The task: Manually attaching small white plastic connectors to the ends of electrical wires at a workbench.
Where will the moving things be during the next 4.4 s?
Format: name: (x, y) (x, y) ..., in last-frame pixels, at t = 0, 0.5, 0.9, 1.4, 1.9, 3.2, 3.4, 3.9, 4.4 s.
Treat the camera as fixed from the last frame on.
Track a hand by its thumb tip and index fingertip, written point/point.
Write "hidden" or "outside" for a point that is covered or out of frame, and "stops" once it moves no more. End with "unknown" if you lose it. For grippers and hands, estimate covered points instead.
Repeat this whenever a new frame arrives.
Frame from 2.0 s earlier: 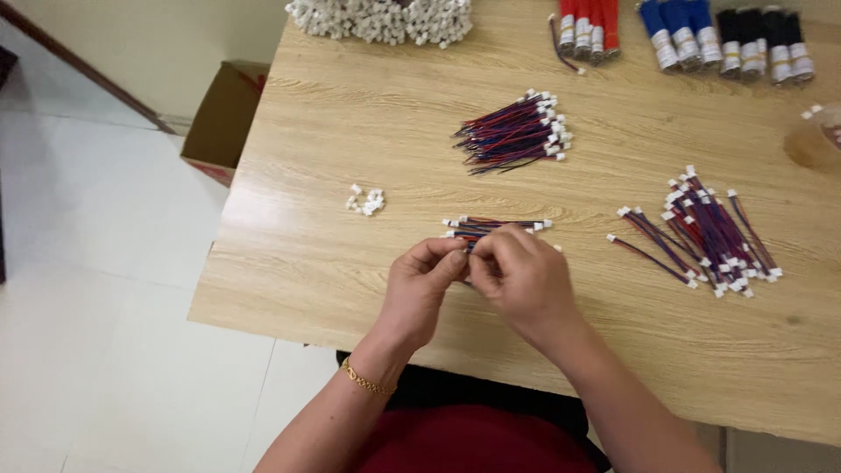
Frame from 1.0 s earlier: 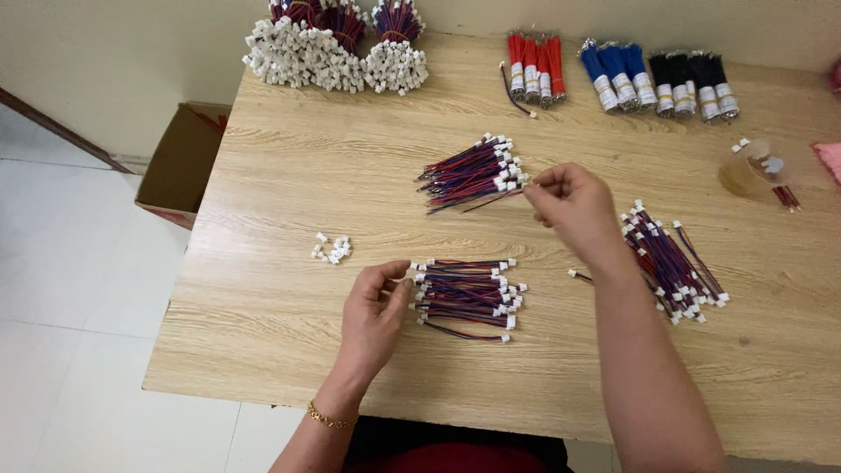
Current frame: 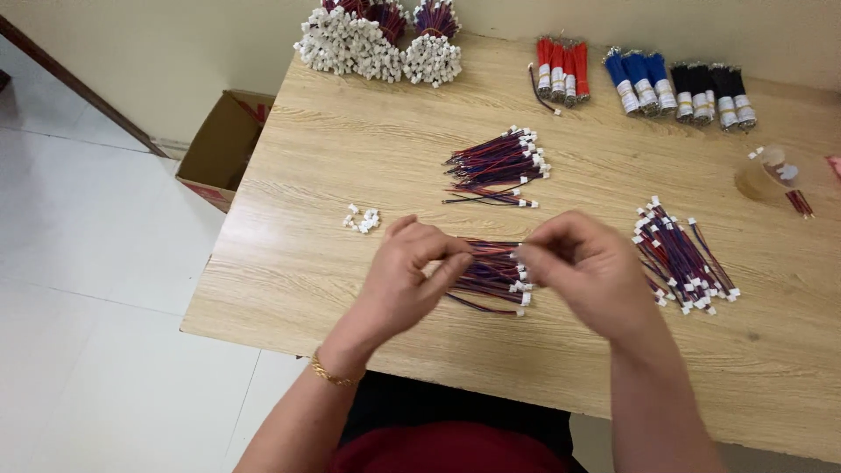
red, blue and black wire lead: (491, 250) (484, 250) (464, 267) (462, 261) (446, 264) (451, 260) (457, 266) (465, 270) (463, 271)
small white plastic connector: hidden hidden hidden hidden hidden hidden (445, 254) (456, 264) (458, 267)
left hand: (469, 259)/(472, 255) (452, 259)/(453, 264) (457, 262)/(459, 261) (450, 257)/(452, 256) (439, 264)/(439, 267) (421, 239)/(425, 223) (439, 251)/(449, 242) (453, 264)/(457, 263) (453, 264)/(456, 264)
right hand: (523, 253)/(531, 240) (499, 245)/(501, 237) (472, 271)/(476, 269) (472, 268)/(473, 268) (458, 269)/(452, 263) (456, 270)/(457, 271) (463, 274)/(467, 272) stops

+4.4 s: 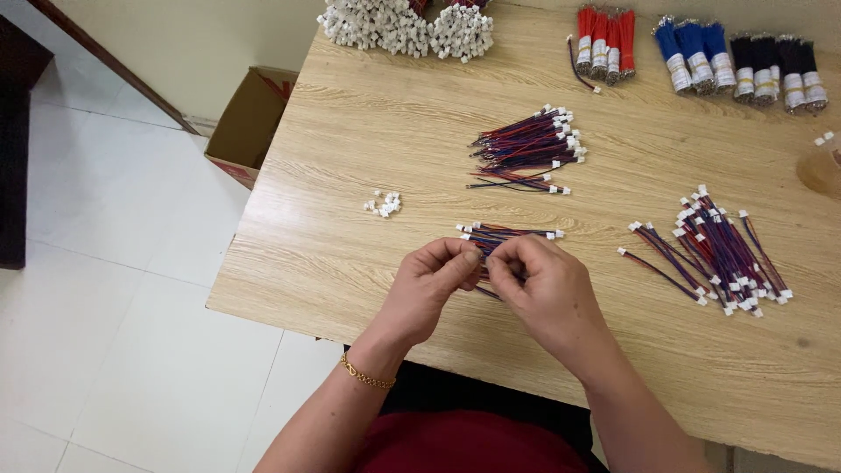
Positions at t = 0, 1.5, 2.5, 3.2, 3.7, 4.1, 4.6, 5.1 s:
red, blue and black wire lead: (485, 261) (483, 260) (484, 257) (485, 251) (509, 231) (509, 231) hidden hidden
red, blue and black wire lead: (511, 185) (511, 185) (511, 185) (511, 185) (511, 185) (511, 181) (519, 189) (524, 235)
small white plastic connector: (480, 256) hidden (475, 249) (467, 236) (463, 227) (463, 227) hidden hidden
left hand: (474, 254)/(477, 254) (473, 255)/(480, 250) (468, 243)/(478, 239) (477, 247)/(483, 241) (460, 243)/(462, 234) (456, 248)/(459, 242) (498, 215)/(496, 178) (511, 248)/(518, 240)
right hand: (491, 264)/(493, 264) (489, 265)/(491, 268) (494, 258)/(495, 261) (491, 255)/(494, 257) (555, 200)/(561, 187) (539, 180)/(550, 172) (546, 195)/(545, 189) (539, 239)/(542, 233)

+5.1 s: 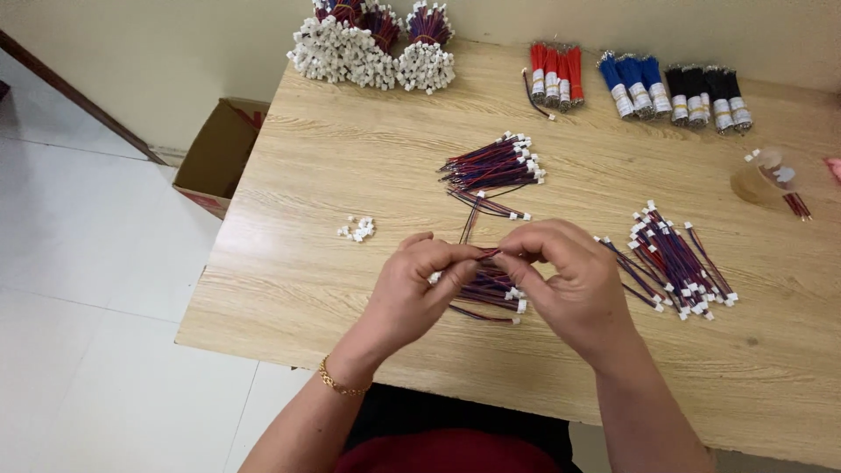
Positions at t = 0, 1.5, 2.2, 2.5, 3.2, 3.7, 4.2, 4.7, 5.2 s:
red, blue and black wire lead: (486, 252) (456, 265) (458, 265) (459, 265) (442, 267) (440, 262) (445, 263) (452, 272) (456, 273)
left hand: (477, 266)/(483, 257) (446, 264)/(449, 262) (446, 262)/(451, 261) (445, 260)/(450, 262) (438, 271)/(437, 267) (348, 220)/(343, 206) (358, 216)/(358, 212) (429, 256)/(442, 251) (437, 260)/(450, 256)
right hand: (501, 256)/(502, 250) (468, 273)/(466, 273) (471, 269)/(471, 266) (472, 272)/(470, 268) (452, 275)/(451, 271) (449, 271)/(449, 271) (452, 271)/(455, 271) (461, 284)/(463, 286) (460, 285)/(463, 289)

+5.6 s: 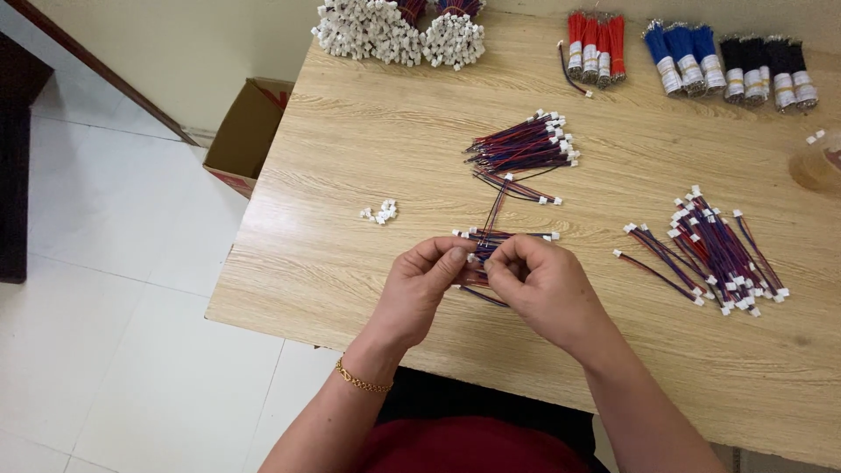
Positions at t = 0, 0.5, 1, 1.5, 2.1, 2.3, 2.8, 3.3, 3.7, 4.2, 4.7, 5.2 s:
red, blue and black wire lead: (482, 260) (480, 262) (479, 260) (474, 261) (479, 259) (479, 259) (480, 259) (478, 256) (499, 241) (502, 226) hidden hidden
red, blue and black wire lead: (497, 204) (497, 204) (497, 204) (497, 204) (497, 204) (497, 204) (497, 204) (497, 204) (497, 204) (504, 202) (502, 207) (514, 247)
small white plastic connector: (470, 258) (468, 259) (468, 255) (468, 252) (470, 254) (469, 253) (471, 254) (467, 245) (464, 237) (461, 228) hidden hidden
left hand: (463, 247)/(475, 243) (462, 250)/(475, 248) (470, 252)/(480, 251) (459, 244)/(469, 244) (461, 245)/(471, 244) (459, 245)/(470, 245) (462, 246)/(473, 245) (467, 250)/(474, 248) (461, 248)/(466, 247) (448, 236)/(453, 227) (500, 215)/(501, 188) (489, 255)/(495, 254)
right hand: (489, 272)/(492, 276) (487, 268)/(492, 275) (484, 266)/(490, 269) (478, 272)/(476, 269) (487, 261)/(495, 266) (487, 263)/(494, 268) (490, 262)/(496, 268) (484, 262)/(492, 267) (507, 204)/(515, 204) (499, 166)/(519, 176) (532, 191)/(528, 185) (544, 232)/(542, 229)

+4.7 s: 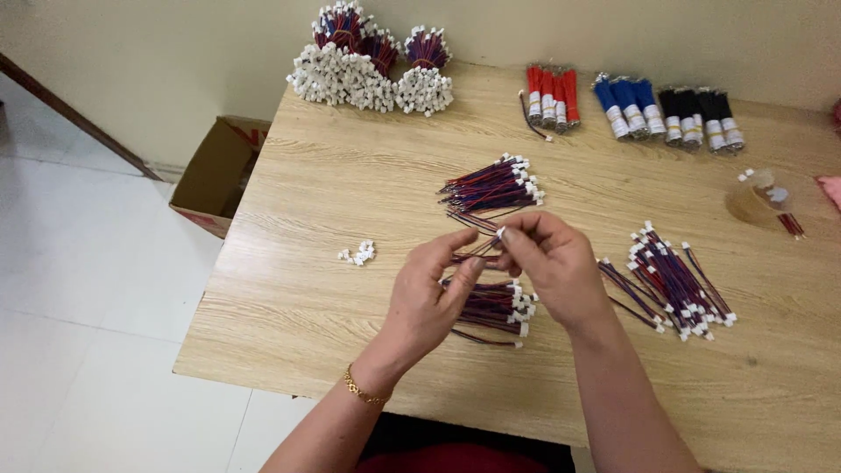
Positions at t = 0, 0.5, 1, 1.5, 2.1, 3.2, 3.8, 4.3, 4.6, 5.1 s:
red, blue and black wire lead: (478, 250) (492, 293) (464, 305) (456, 296) (452, 291) (433, 291) (444, 304) stops
small white plastic connector: hidden hidden hidden hidden hidden (344, 248) (435, 296) (441, 303) stops
left hand: (477, 260)/(477, 233) (468, 298)/(474, 296) (451, 304)/(454, 308) (433, 291)/(442, 289) (439, 293)/(444, 292) (342, 255)/(341, 250) (429, 296)/(434, 285) (436, 300)/(443, 291) stops
right hand: (505, 234)/(501, 228) (518, 273)/(516, 270) (475, 303)/(474, 293) (471, 303)/(470, 303) (467, 294)/(461, 293) (440, 301)/(441, 299) (451, 315)/(455, 314) (457, 314)/(460, 315) (456, 312)/(461, 313) (451, 309)/(451, 308)

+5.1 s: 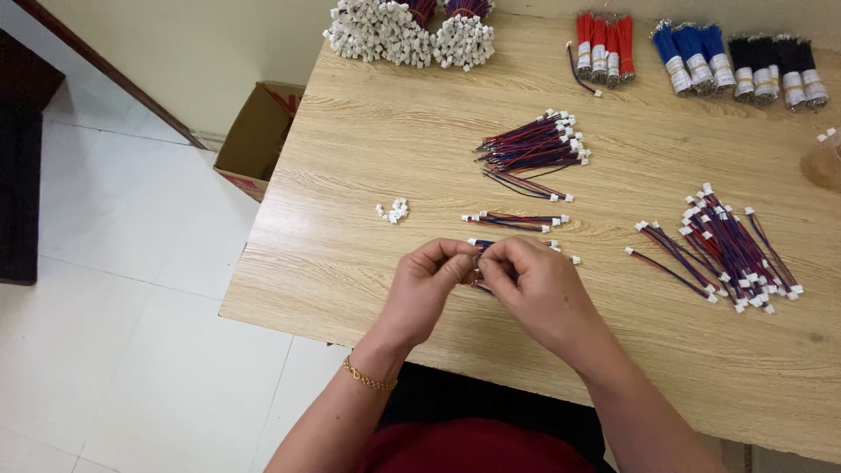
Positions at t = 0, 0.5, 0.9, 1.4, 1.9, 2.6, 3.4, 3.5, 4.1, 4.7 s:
red, blue and black wire lead: (478, 260) (483, 254) (485, 255) (486, 251) (515, 239) (515, 239) hidden hidden hidden hidden
red, blue and black wire lead: (528, 183) (528, 183) (528, 183) (528, 183) (528, 183) (557, 183) (522, 244) (521, 247) (520, 257) (510, 248)
small white plastic connector: (475, 256) (472, 249) (475, 252) (480, 252) (474, 237) hidden hidden hidden hidden hidden
left hand: (469, 256)/(474, 249) (464, 247)/(472, 241) (468, 249)/(474, 245) (474, 249)/(480, 244) (466, 238)/(467, 231) (470, 237)/(471, 217) (510, 256)/(517, 246) (501, 257)/(507, 250) (512, 261)/(521, 262) (479, 257)/(485, 258)
right hand: (485, 263)/(485, 263) (487, 262)/(491, 264) (494, 256)/(499, 263) (495, 249)/(498, 258) (561, 206)/(561, 196) (587, 192)/(590, 182) (536, 256)/(532, 244) (545, 255)/(540, 243) (536, 262)/(524, 254) (535, 246)/(531, 235)

